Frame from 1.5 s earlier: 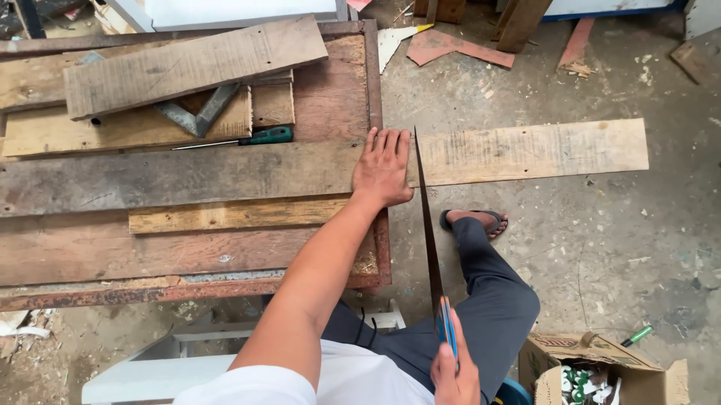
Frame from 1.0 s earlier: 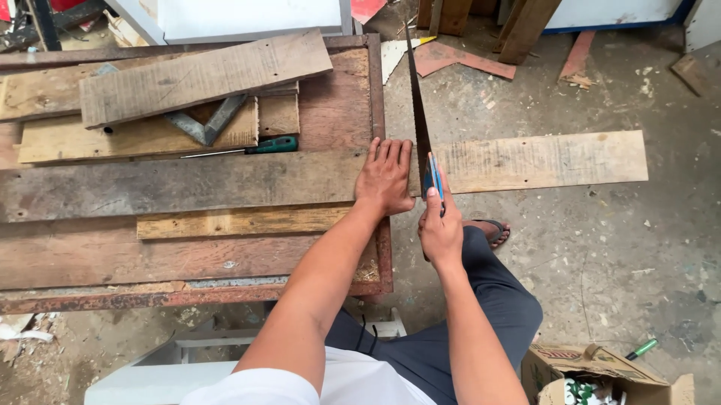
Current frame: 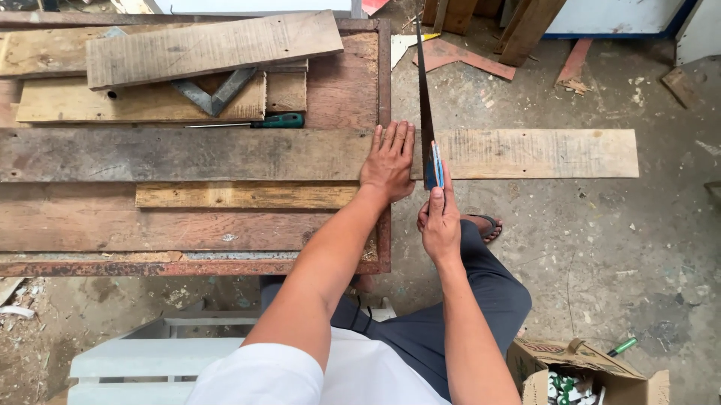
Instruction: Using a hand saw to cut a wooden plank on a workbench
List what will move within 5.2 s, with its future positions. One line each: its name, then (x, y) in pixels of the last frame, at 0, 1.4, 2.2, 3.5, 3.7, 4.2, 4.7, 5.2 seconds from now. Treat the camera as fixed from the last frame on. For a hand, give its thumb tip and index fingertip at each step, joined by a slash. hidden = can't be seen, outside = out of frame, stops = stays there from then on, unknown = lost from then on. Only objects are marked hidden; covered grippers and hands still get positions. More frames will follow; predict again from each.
hand saw with blue handle: (427, 129) (430, 192) (427, 131) (433, 256) (434, 260) (426, 135) (432, 239) (425, 126)
right hand: (439, 190)/(442, 166) (439, 266)/(433, 243) (430, 195)/(430, 180) (444, 335)/(444, 313) (447, 332)/(436, 320) (434, 199)/(422, 192) (445, 315)/(428, 309) (431, 188)/(427, 179)

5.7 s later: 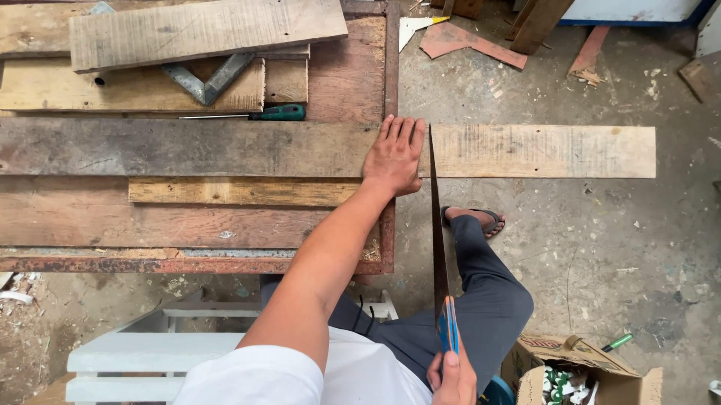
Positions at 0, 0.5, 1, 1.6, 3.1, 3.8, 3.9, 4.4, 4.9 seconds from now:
hand saw with blue handle: (439, 262) (432, 115) (440, 261) (434, 115) (447, 110) (446, 254) (443, 221) (441, 113) (445, 264)
right hand: (454, 357)/(445, 324) (440, 178)/(429, 201) (450, 343)/(438, 326) (442, 178)/(430, 174) (457, 153)/(454, 132) (461, 353)/(456, 310) (457, 307)/(450, 276) (454, 174)/(441, 162) (460, 351)/(459, 327)

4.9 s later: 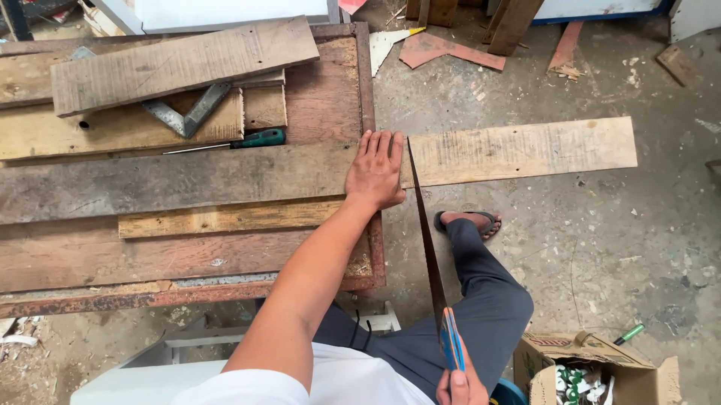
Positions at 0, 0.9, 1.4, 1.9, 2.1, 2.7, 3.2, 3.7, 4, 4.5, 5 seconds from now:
hand saw with blue handle: (434, 273) (424, 234) (414, 167) (419, 213) (421, 238) (414, 155) (430, 278) (411, 141) (417, 196) (419, 216) (413, 157)
left hand: (408, 194)/(401, 134) (398, 193)/(398, 137) stops
right hand: (454, 361)/(454, 336) (443, 319)/(436, 290) (426, 238)/(424, 216) (432, 293)/(433, 262) (434, 316)/(436, 287) (424, 221)/(428, 194) (442, 362)/(447, 326) (423, 194)/(427, 172) (428, 260)/(430, 233) (430, 283)/(434, 252) (415, 213)/(423, 186)

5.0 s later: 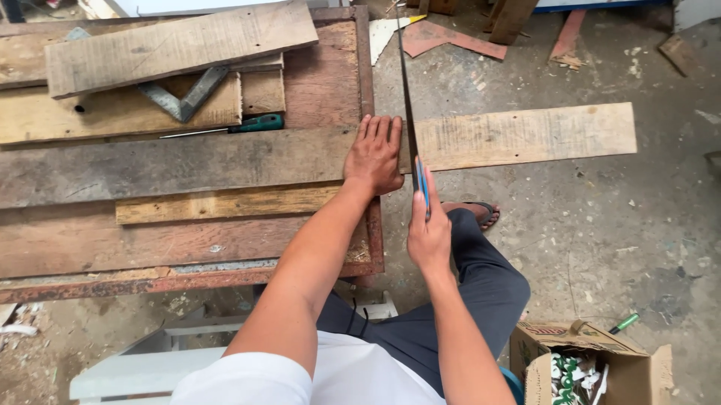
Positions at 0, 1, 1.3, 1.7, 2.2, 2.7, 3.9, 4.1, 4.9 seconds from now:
hand saw with blue handle: (412, 139) (406, 115) (406, 121) (427, 248) (408, 117) (424, 232) (428, 259) (419, 206) (425, 251)
right hand: (414, 195)/(422, 169) (415, 165)/(420, 141) (420, 179)/(420, 154) (445, 328)/(449, 297) (423, 161)/(427, 139) (442, 307)/(444, 278) (450, 345)/(448, 308) (434, 274)/(437, 245) (439, 328)/(447, 299)

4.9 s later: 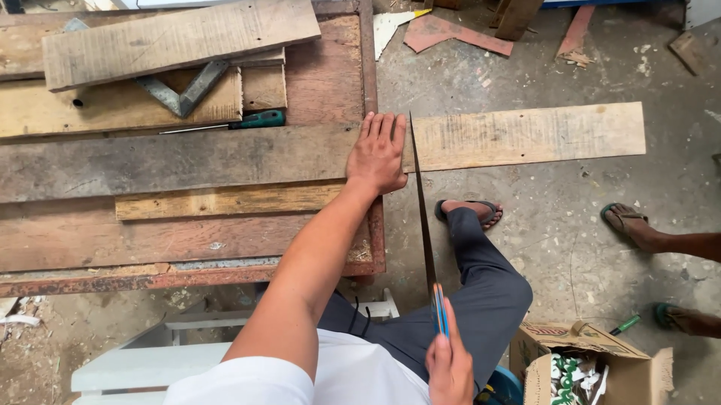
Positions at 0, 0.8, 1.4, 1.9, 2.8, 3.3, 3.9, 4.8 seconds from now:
hand saw with blue handle: (428, 252) (416, 137) (420, 186) (412, 114) (438, 266) (407, 107) (423, 206) (415, 141)
right hand: (441, 331)/(449, 301) (428, 201)/(428, 179) (435, 253)/(438, 225) (422, 163)/(434, 129) (468, 379)/(473, 347) (422, 145)/(421, 121) (444, 299)/(443, 264) (428, 208)/(434, 174)

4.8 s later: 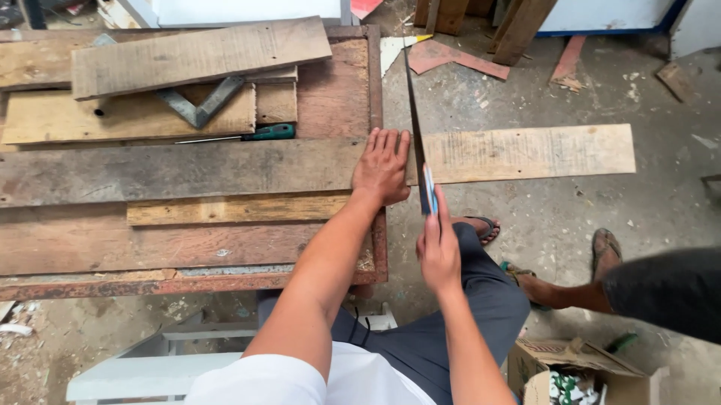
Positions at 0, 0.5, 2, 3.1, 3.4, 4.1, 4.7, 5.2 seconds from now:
hand saw with blue handle: (420, 155) (428, 224) (418, 147) (419, 136) (429, 248) (417, 134) (431, 263) (419, 131)
right hand: (432, 218)/(438, 186) (445, 304)/(452, 272) (423, 200)/(431, 175) (424, 186)/(432, 163) (440, 322)/(440, 290) (425, 185)/(432, 162) (442, 335)/(450, 306) (422, 180)/(435, 157)

